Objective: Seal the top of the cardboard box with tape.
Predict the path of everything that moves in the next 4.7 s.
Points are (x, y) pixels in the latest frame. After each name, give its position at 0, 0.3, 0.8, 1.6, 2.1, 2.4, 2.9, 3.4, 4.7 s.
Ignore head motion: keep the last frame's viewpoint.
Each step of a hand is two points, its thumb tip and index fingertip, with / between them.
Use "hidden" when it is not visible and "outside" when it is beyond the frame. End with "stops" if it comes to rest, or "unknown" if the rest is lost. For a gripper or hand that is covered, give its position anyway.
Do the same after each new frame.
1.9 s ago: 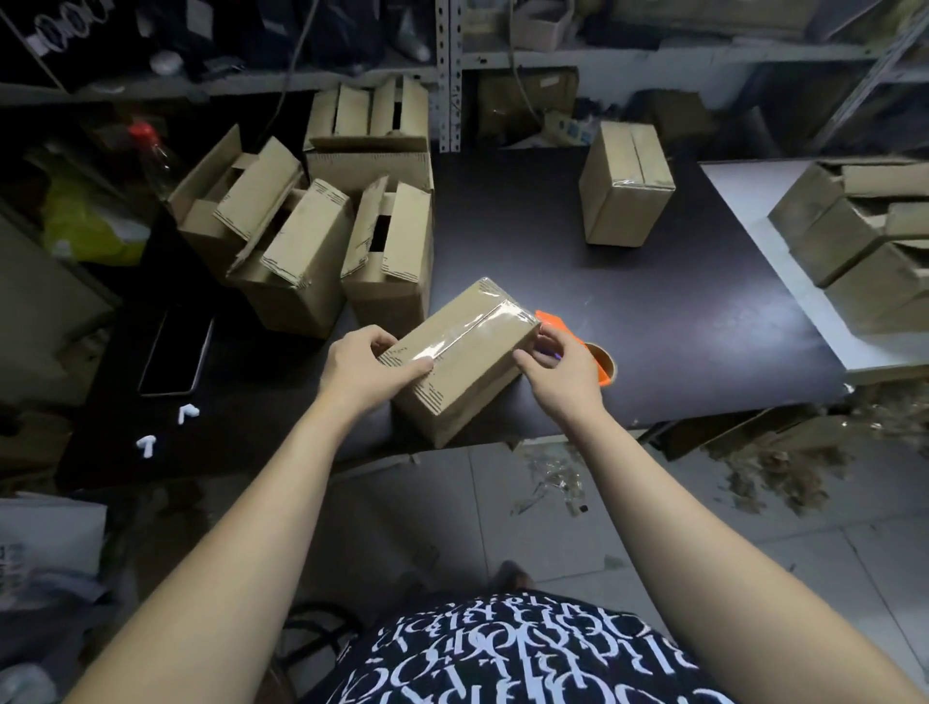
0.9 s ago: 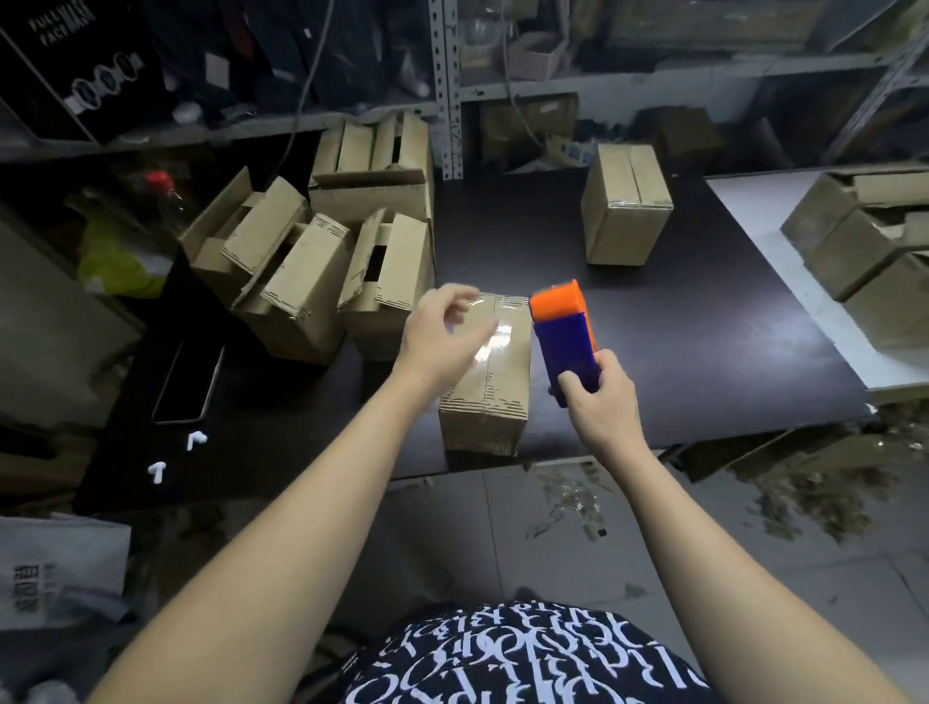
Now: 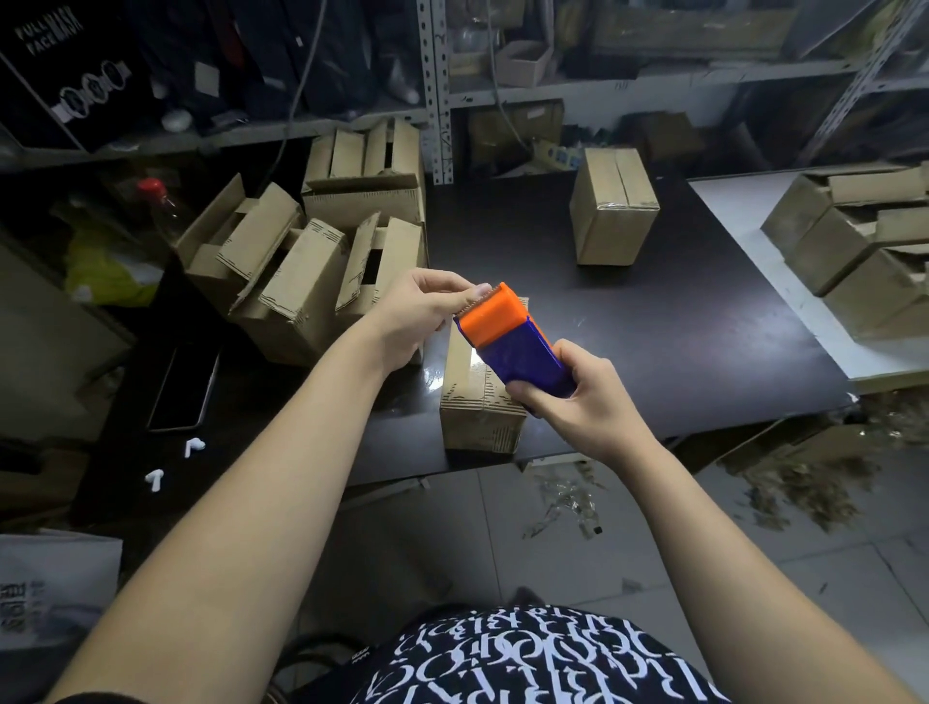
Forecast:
orange and blue tape dispenser: (514, 344) (512, 347) (500, 345) (539, 370) (544, 381) (560, 398) (573, 365) (572, 372) (562, 369)
left hand: (489, 286)/(485, 304) (485, 294)/(488, 302) (480, 280)/(473, 284) (481, 252)/(476, 250) (479, 251)/(474, 248) (460, 219)/(456, 215) (537, 310)/(526, 306) (515, 311)/(504, 299) (433, 369)/(429, 371)
right hand: (508, 390)/(537, 380) (508, 393)/(524, 372) (498, 390)/(520, 376) (531, 391)/(546, 390) (534, 406)/(548, 394) (554, 415)/(566, 417) (574, 356)/(577, 392) (557, 399)/(570, 392) (546, 419)/(547, 411)

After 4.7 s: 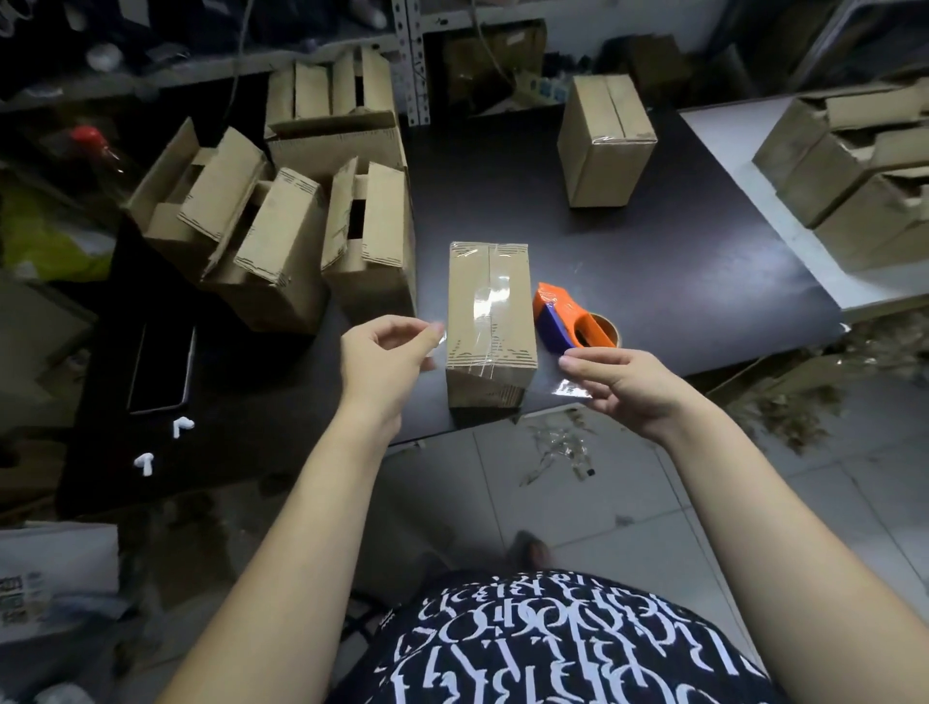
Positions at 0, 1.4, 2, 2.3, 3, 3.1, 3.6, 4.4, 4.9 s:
left hand: (439, 326)/(435, 328) (438, 359)/(436, 370) (454, 376)/(458, 365) (457, 363)/(459, 359) (462, 371)/(466, 356) (469, 366)/(468, 359) (470, 367)/(459, 367) (484, 384)/(465, 363) (468, 359)/(461, 348)
right hand: (561, 370)/(558, 362) (537, 365)/(545, 367) (536, 378)/(535, 360) (541, 363)/(541, 351) (546, 359)/(542, 355) (541, 355)/(541, 355) (534, 363)/(544, 355) (525, 371)/(549, 358) (536, 352)/(545, 336)

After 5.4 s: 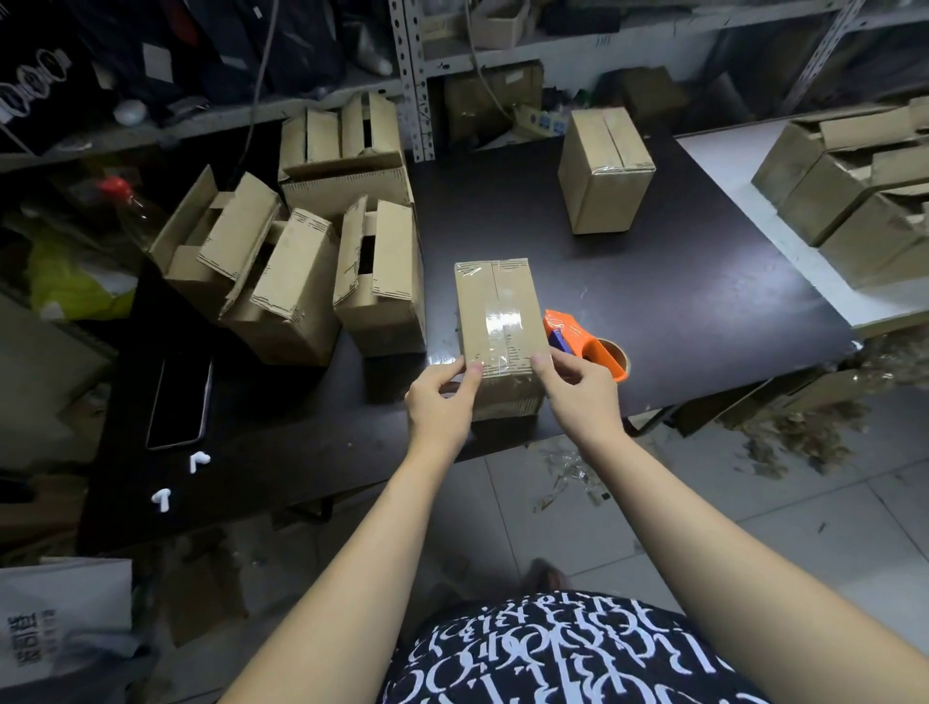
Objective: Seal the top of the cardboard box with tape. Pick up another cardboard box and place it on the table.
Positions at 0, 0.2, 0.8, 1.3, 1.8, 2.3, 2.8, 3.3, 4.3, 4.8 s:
small cardboard box: (501, 335) (499, 302) (531, 194) (540, 186) (552, 172) (552, 180) stops
small cardboard box: (380, 273) (380, 273) (380, 273) (380, 273) (380, 273) (381, 271) (380, 275) (414, 305) (482, 325) (484, 326)
left hand: (475, 362)/(465, 356) (466, 337)/(459, 329) (513, 211)/(498, 203) (536, 183)/(525, 184) (495, 172)/(503, 160) (341, 224)/(348, 206) (363, 234)/(354, 203) (380, 274)/(379, 238) (434, 312)/(420, 296) (433, 314)/(418, 301)
right hand: (536, 351)/(536, 344) (533, 328)/(530, 320) (568, 213)/(564, 207) (570, 181)/(574, 183) (572, 187)/(576, 165) (418, 281)/(423, 248) (408, 308)/(405, 281) (468, 324)/(462, 300) (531, 320)/(539, 286) (562, 365)/(579, 360)

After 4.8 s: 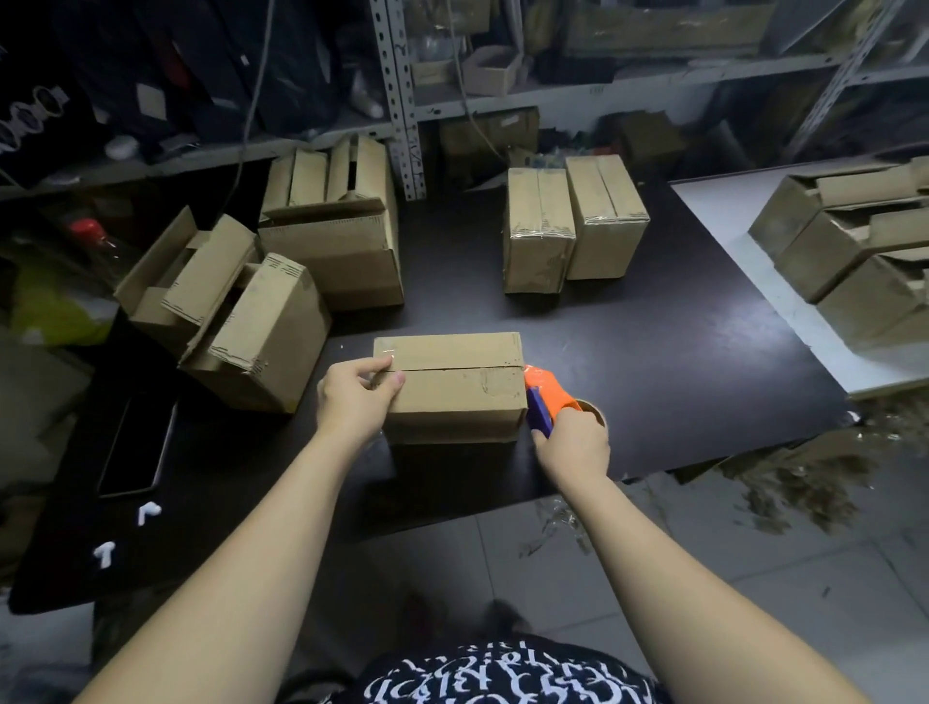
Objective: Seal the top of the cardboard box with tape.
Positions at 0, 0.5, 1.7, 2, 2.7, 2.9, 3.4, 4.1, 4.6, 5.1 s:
orange and blue tape dispenser: (559, 404) (559, 332) (445, 320) (438, 329) (470, 333) (470, 324) (472, 305) (473, 332) (464, 344) (469, 341)
small cardboard box: (450, 386) (450, 382) (428, 383) (428, 383) (428, 383) (428, 383) (428, 383) (428, 383) (428, 383) (437, 377)
left hand: (398, 371)/(385, 355) (401, 360)/(385, 345) (378, 263)/(388, 266) (369, 273)/(377, 274) (308, 310)/(309, 292) (349, 353)/(323, 301) (383, 379)/(354, 320) (325, 345)/(335, 352) (366, 375)/(372, 383) (381, 355)/(378, 343)
right hand: (536, 427)/(554, 421) (549, 348)/(568, 349) (447, 367)/(466, 289) (441, 378)/(455, 295) (473, 363)/(489, 304) (471, 349)/(490, 295) (470, 325)/(488, 275) (457, 355)/(477, 307) (448, 364)/(470, 308) (474, 335)/(479, 298)

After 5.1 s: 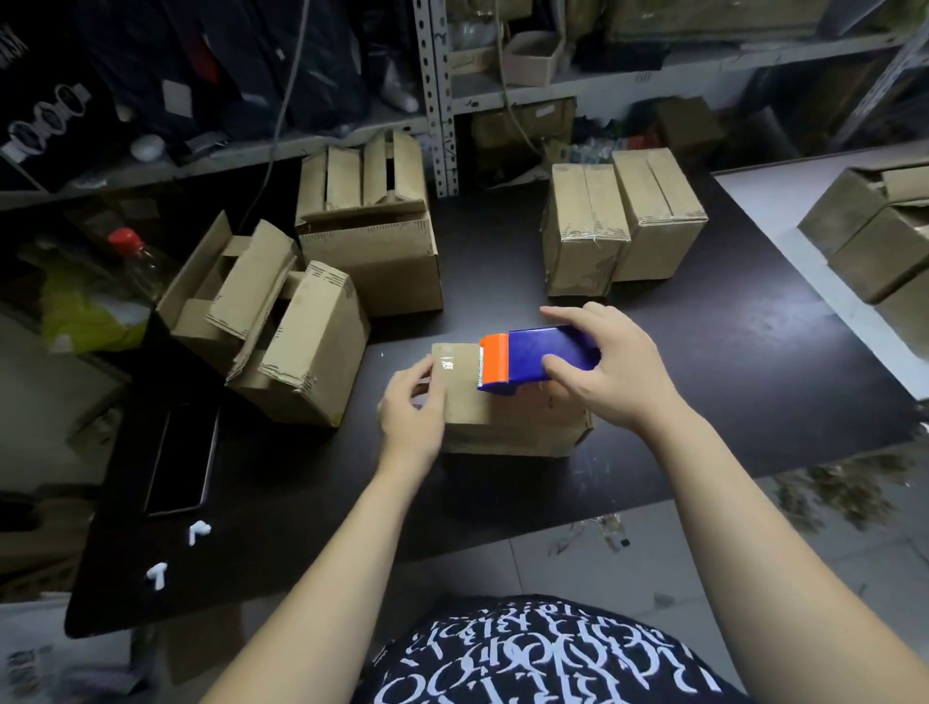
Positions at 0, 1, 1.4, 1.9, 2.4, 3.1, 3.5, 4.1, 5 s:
orange and blue tape dispenser: (536, 359) (672, 375) (756, 436) (773, 466) (742, 479) (717, 480) (775, 441) (761, 430) (659, 472)
small cardboard box: (508, 401) (542, 386) (554, 387) (557, 391) (556, 390) (549, 392) (547, 399) (544, 419) (516, 403)
left hand: (436, 371)/(429, 357) (489, 324)/(481, 317) (489, 329)/(482, 325) (494, 332)/(486, 327) (494, 331)/(485, 327) (479, 345)/(470, 340) (468, 357)/(457, 358) (492, 424)/(458, 416) (480, 326)/(443, 291)
right hand: (547, 356)/(546, 314) (624, 378)/(624, 346) (683, 439)/(684, 405) (703, 472)/(720, 448) (681, 481)/(725, 482) (653, 444)/(686, 483) (693, 410)/(706, 453) (629, 405)/(633, 396) (564, 428)/(588, 423)

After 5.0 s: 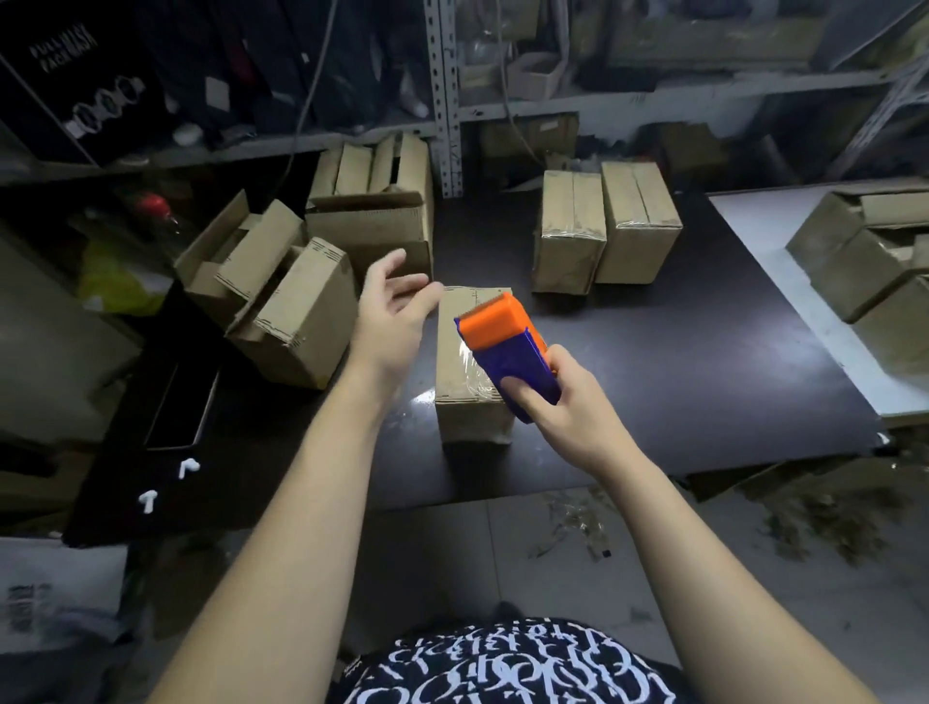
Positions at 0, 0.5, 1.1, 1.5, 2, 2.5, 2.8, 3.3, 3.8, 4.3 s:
orange and blue tape dispenser: (508, 354) (405, 365) (437, 376) (463, 382) (516, 400) (562, 380) (568, 374) (527, 395) stops
left hand: (436, 285)/(410, 256) (421, 322)/(434, 323) (441, 317)/(443, 324) (457, 316)/(463, 319) (411, 260)/(415, 264) (473, 284)/(476, 285) (454, 284)/(455, 287) (452, 323)/(457, 326) (412, 356)/(416, 353) (425, 381)/(423, 380)
right hand: (505, 382)/(525, 379) (455, 403)/(503, 390) (467, 400)/(493, 388) (482, 399)/(508, 387) (526, 410)/(544, 421) (578, 352)/(576, 392) (564, 384)/(586, 390) (484, 372)/(462, 365) (513, 378)/(518, 385) (520, 377)/(528, 393)

